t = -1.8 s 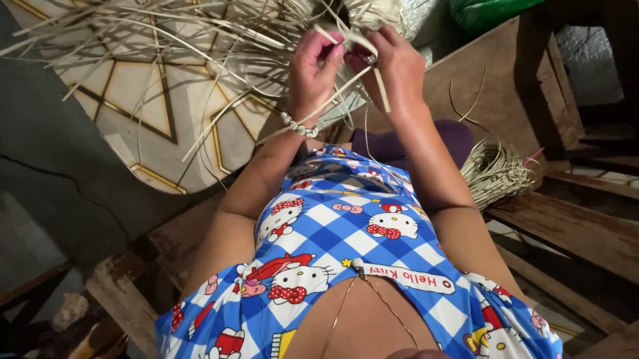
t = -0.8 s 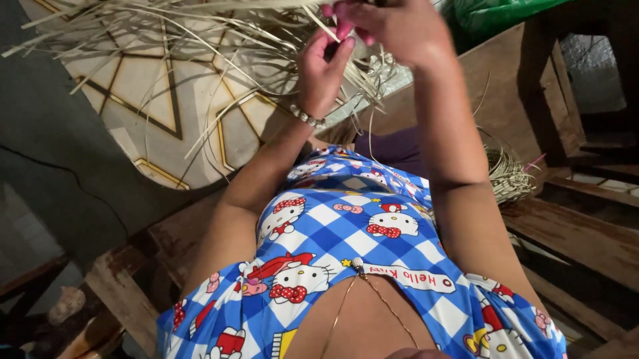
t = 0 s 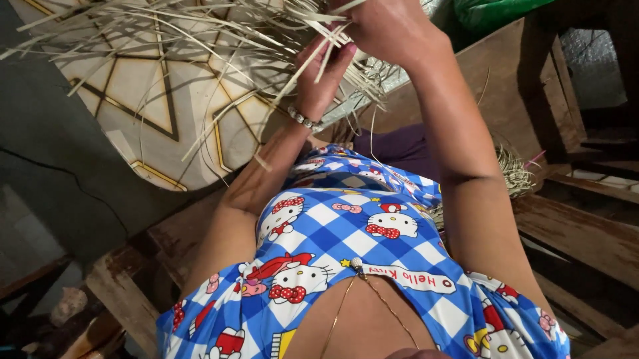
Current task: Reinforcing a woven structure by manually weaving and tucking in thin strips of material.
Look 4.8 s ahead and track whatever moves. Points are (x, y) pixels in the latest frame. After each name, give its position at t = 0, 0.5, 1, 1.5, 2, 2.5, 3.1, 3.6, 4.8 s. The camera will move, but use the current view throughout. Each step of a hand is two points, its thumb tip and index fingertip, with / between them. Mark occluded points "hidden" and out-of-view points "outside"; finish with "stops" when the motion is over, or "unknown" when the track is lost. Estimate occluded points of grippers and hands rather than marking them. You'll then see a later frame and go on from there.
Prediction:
partly woven straw piece with long loose strips: (359, 42) (359, 30) (373, 27) (371, 37) (373, 31) (365, 24) (368, 16) (381, 14) (388, 12)
left hand: (353, 46)/(344, 24) (348, 43)/(349, 39) (352, 43)/(355, 33) (368, 43)/(365, 44) (367, 44)/(360, 44) (364, 51)/(364, 46) (358, 36)/(361, 31) (369, 31)/(369, 24) (375, 8)/(375, 11)
right hand: (355, 25)/(341, 21) (360, 46)/(361, 41) (373, 57)/(380, 54) (358, 15)/(361, 23) (364, 25)/(368, 3) (331, 15)/(342, 11) (389, 58)/(402, 43) (383, 38)/(386, 31) unknown

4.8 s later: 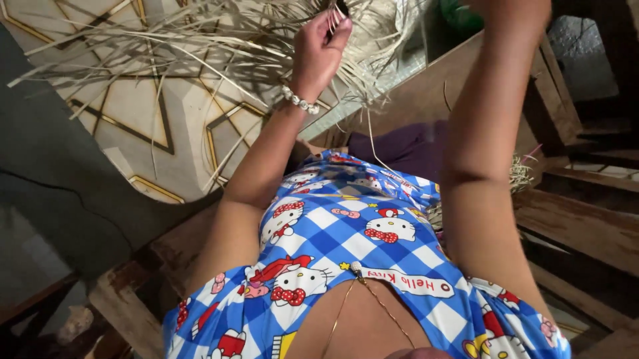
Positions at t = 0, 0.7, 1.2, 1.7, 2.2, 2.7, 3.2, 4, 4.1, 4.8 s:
partly woven straw piece with long loose strips: (363, 26) (359, 31) (349, 26) (338, 38) (339, 38) (336, 40) (339, 43) (342, 48) (343, 46) (349, 52)

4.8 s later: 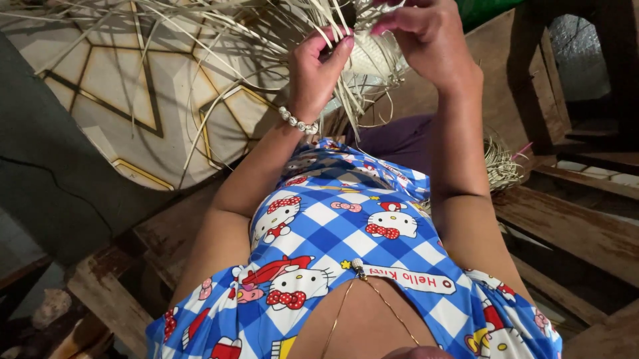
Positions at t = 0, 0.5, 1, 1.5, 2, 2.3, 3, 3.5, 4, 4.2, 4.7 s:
partly woven straw piece with long loose strips: (365, 34) (361, 35) (366, 28) (361, 27) (341, 24) (337, 16) (344, 23) (350, 19) (345, 31) (345, 35) (367, 31)
left hand: (350, 43)/(351, 35) (350, 44)/(341, 57) (350, 44)/(339, 53) (341, 45)/(337, 46) (301, 54)/(291, 65) (314, 59)/(314, 64) unknown
right hand: (393, 24)/(373, 31) (363, 35)/(370, 31) (373, 65)/(383, 58) (339, 86)/(333, 81) (319, 56)/(326, 51) (313, 52)/(322, 49) (346, 29)/(347, 32) (352, 25)/(353, 29) (337, 53)/(343, 55) (334, 60)/(339, 60) (373, 45)/(379, 26)

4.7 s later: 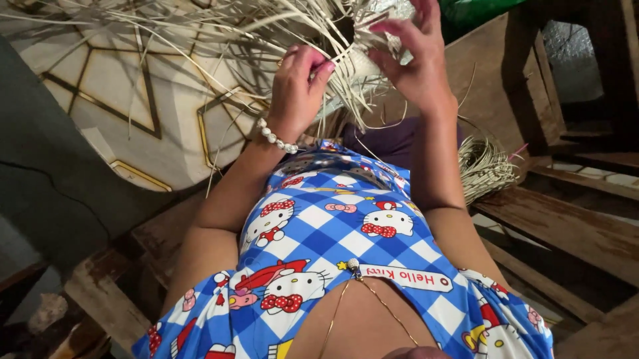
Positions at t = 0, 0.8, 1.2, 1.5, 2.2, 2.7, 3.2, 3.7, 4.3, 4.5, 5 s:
partly woven straw piece with long loose strips: (361, 34) (375, 37) (373, 40) (374, 41) (377, 39) (377, 43) (375, 41) (377, 41) (369, 27) (357, 18) (350, 23)
left hand: (331, 65)/(324, 64) (343, 70)/(339, 72) (345, 73)/(341, 74) (345, 74)/(340, 75) (349, 76)/(345, 74) (349, 75)/(346, 73) (353, 77)/(348, 74) (352, 80)/(352, 75) (346, 69)/(347, 64) (330, 54)/(332, 55) (334, 61)/(332, 58)
right hand: (368, 47)/(373, 28) (374, 59)/(377, 62) (369, 81)/(373, 81) (371, 82)/(369, 86) (370, 62)/(369, 54) (374, 77)/(375, 82) (375, 64)/(371, 70) (363, 82)/(371, 83) (366, 53)/(363, 73) (352, 40)/(349, 61) (346, 40)/(351, 31)

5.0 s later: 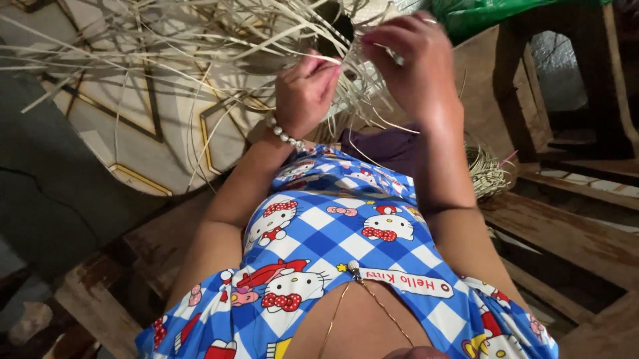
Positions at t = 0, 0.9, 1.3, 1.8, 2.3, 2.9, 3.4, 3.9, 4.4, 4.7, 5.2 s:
partly woven straw piece with long loose strips: (359, 32) (361, 27) (354, 30) (354, 28) (357, 24) (363, 23) (361, 28) (365, 32) (372, 26) stops
left hand: (341, 68)/(339, 65) (341, 56)/(339, 54) (339, 60)/(339, 56) (331, 55)/(330, 52) (327, 47)/(331, 46) (338, 53)/(335, 48) (342, 56)/(340, 52) (349, 55)/(347, 53) (353, 50)/(352, 47) (355, 51)/(348, 59) (352, 49)/(351, 50)
right hand: (356, 47)/(360, 39) outside (327, 50)/(334, 33) outside/(369, 6) unknown

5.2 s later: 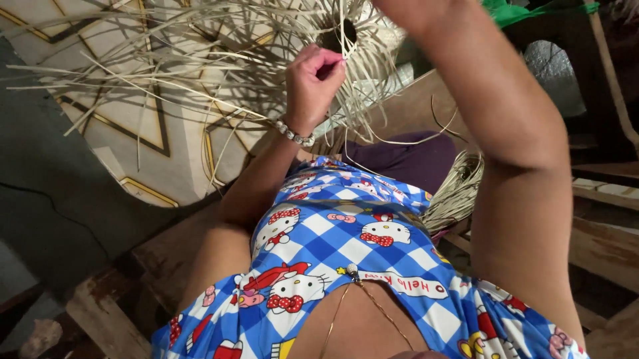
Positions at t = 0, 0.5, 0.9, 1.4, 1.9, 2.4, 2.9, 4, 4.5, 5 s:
partly woven straw piece with long loose strips: (359, 42) (361, 48) (365, 47) (369, 51) (370, 52) (374, 52) (367, 47) (346, 51) (350, 52) (354, 55)
left hand: (343, 64)/(343, 65) (346, 66)/(344, 72) (346, 71)/(348, 69) (352, 79)/(354, 78) (351, 76)/(351, 72) (337, 74)/(344, 77) (341, 71)/(342, 68) (331, 61)/(330, 63) (339, 62)/(334, 59) (344, 66)/(343, 64)
right hand: (354, 23)/(346, 26) (345, 54)/(341, 50) (362, 84)/(363, 86) (381, 96)/(377, 100) (351, 88)/(358, 93) (358, 89)/(363, 101) (340, 87)/(342, 90) (310, 19)/(326, 33) (343, 51)/(334, 48) unknown

